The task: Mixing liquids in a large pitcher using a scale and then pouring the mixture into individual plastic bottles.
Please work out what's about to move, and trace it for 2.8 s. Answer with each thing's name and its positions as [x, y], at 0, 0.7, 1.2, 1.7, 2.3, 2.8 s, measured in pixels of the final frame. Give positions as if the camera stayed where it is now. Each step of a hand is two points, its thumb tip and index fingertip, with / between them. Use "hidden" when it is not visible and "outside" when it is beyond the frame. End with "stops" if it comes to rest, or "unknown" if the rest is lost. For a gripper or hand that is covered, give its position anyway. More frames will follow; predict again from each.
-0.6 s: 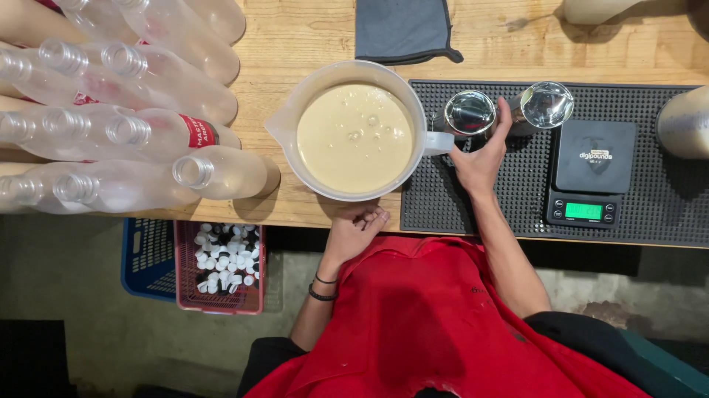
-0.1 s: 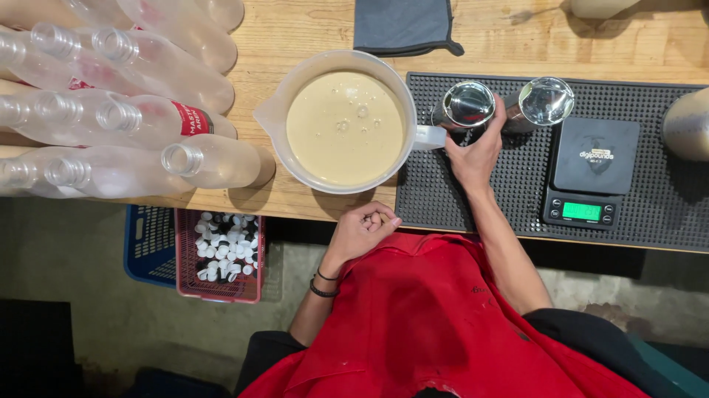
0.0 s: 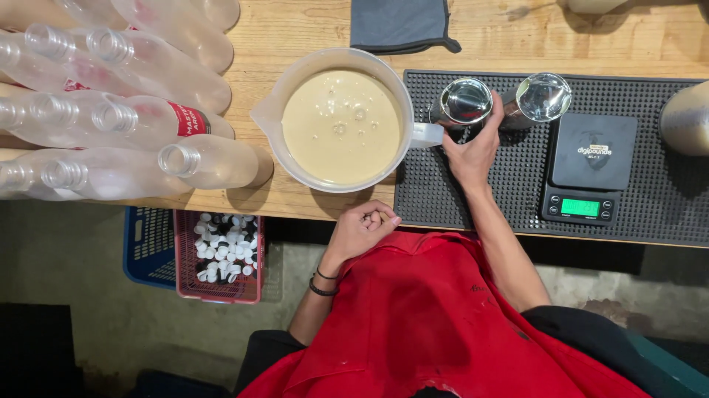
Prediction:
left hand: [394, 223]/[394, 218] [395, 226]/[393, 220] [405, 214]/[417, 228] [425, 215]/[430, 218] [443, 205]/[444, 201] [492, 182]/[484, 187]
right hand: [440, 130]/[496, 92] [450, 128]/[500, 90] [446, 195]/[449, 188] [510, 115]/[609, 75] [508, 126]/[613, 83] [499, 195]/[485, 180]

